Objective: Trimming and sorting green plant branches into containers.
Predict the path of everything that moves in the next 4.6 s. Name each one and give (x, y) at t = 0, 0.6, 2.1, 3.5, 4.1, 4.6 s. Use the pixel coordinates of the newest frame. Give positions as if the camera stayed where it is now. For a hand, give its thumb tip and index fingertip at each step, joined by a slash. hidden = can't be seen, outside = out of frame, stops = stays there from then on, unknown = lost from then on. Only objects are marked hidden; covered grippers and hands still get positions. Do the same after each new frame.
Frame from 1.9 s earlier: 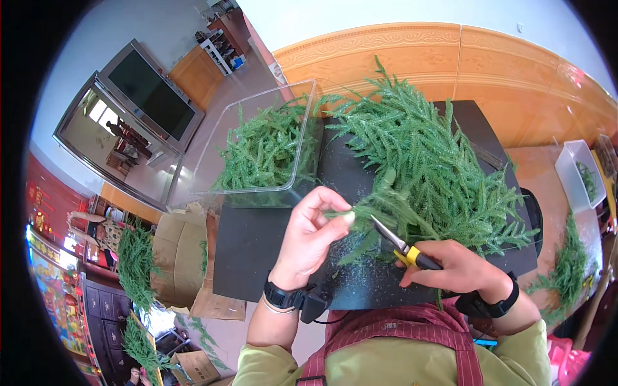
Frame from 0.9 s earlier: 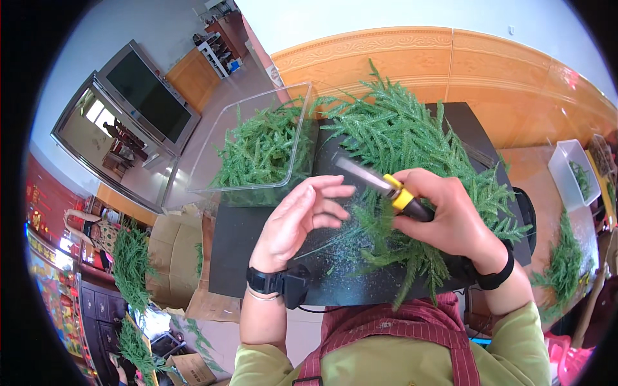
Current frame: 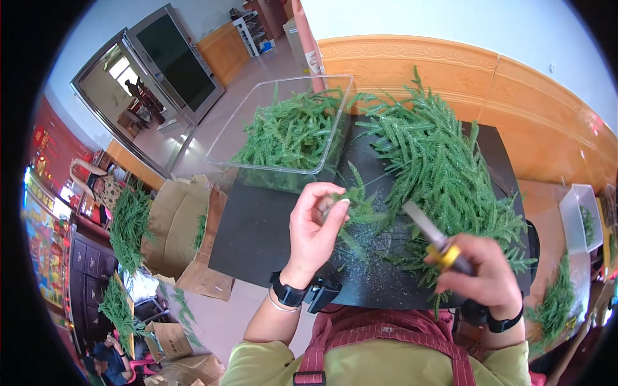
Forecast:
yellow and black scissors: (444, 253) (404, 235) (405, 229) (387, 221) (372, 225) (412, 205)
green fir branch: (357, 210) (361, 196) (366, 189) (367, 228) (353, 236) (353, 228)
left hand: (343, 205)/(340, 192) (358, 208)/(357, 198) (366, 205)/(369, 196) (369, 212)/(368, 205) (352, 216)/(350, 210) (339, 214)/(337, 202)
right hand: (441, 266)/(443, 255) (408, 256)/(410, 252) (407, 249)/(415, 249) (389, 241)/(397, 239) (374, 240)/(385, 237) (392, 232)/(397, 211)

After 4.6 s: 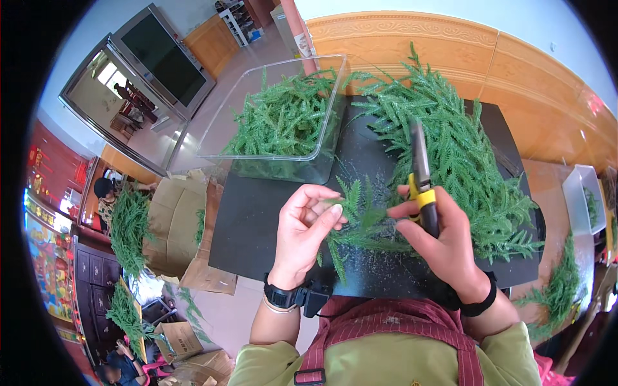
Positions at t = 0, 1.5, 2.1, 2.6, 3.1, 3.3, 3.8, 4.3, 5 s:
yellow and black scissors: (423, 195) (405, 190) (425, 168) (425, 173) (520, 177) (550, 196) (569, 214) (559, 229) (543, 212)
green fir branch: (355, 224) (381, 237) (389, 226) (391, 234) (333, 213) (261, 174) (184, 68) hidden hidden
left hand: (338, 208)/(335, 194) (362, 227)/(379, 199) (384, 269)/(374, 184) (398, 272)/(373, 171) (338, 256)/(282, 147) (268, 195)/(209, 117) (198, 74)/(178, 55) (210, 106)/(195, 90) (248, 109)/(246, 104)
right hand: (401, 227)/(406, 203) (397, 219)/(405, 201) (406, 210)/(411, 192) (408, 214)/(409, 194) (501, 210)/(489, 194) (530, 226)/(521, 211) (555, 243)/(547, 219) (545, 258)/(538, 231) (532, 240)/(524, 216)

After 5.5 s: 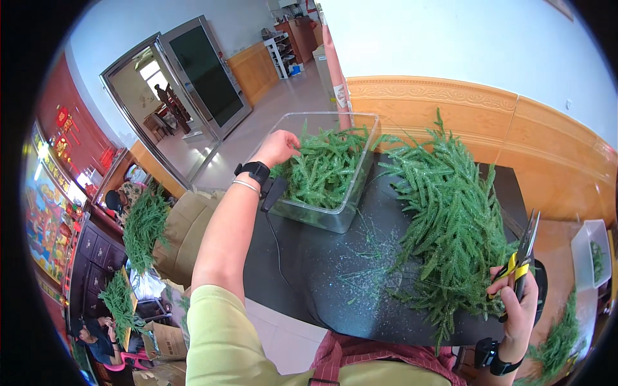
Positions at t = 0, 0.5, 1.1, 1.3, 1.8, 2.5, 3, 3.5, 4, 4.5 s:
yellow and black scissors: (518, 268) (517, 262) (516, 259) (517, 257) (523, 258) (520, 282) (518, 335) (523, 359) (529, 360) (520, 338)
small green fir sprig: hidden hidden hidden hidden (320, 124) (314, 127) (304, 141) (302, 121) hidden hidden
left hand: (297, 155)/(296, 149) (305, 146)/(303, 144) (305, 151)/(308, 144) (304, 154)/(307, 146) (309, 136)/(305, 130) (304, 144)/(298, 137) (292, 156)/(287, 149) (289, 139)/(285, 130) (417, 291)/(428, 274) (497, 290)/(507, 269)
right hand: (505, 289)/(503, 270) (505, 284)/(503, 267) (504, 279)/(502, 264) (505, 278)/(502, 264) (511, 280)/(508, 265) (507, 303)/(505, 287) (501, 351)/(506, 326) (506, 374)/(513, 347) (512, 377)/(516, 351) (515, 356)/(524, 348)

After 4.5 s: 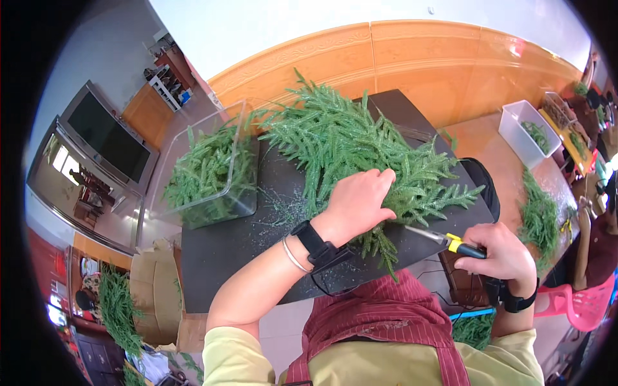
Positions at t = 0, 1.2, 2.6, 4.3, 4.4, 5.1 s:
yellow and black scissors: (453, 243) hidden (391, 237) stops
long green fir branch: (410, 188) (256, 110) (167, 169) (199, 203) (199, 202) (218, 191)
left hand: (391, 207)/(388, 182) (250, 129)/(245, 117) (182, 173)/(178, 161) (172, 207)/(184, 207) (175, 205)/(186, 204) (210, 196)/(221, 177)
right hand: (463, 265)/(471, 252) (328, 218)/(321, 194) (211, 166)/(203, 160) (208, 153)/(199, 167) (208, 156)/(199, 169) (211, 181)/(206, 175)

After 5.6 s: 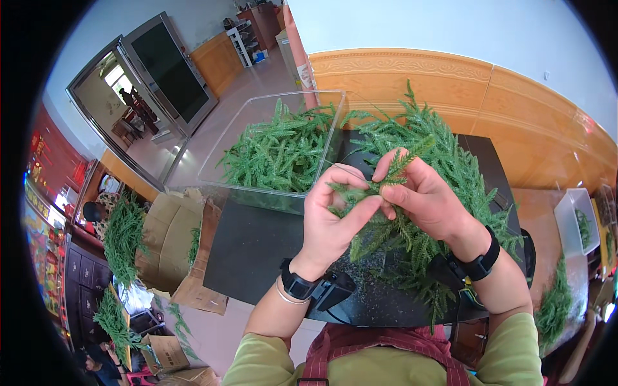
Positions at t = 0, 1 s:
long green fir branch: (379, 203) (393, 195)
left hand: (378, 201)/(363, 178) (376, 188)/(373, 183)
right hand: (384, 188)/(379, 174) (395, 181)/(392, 169)

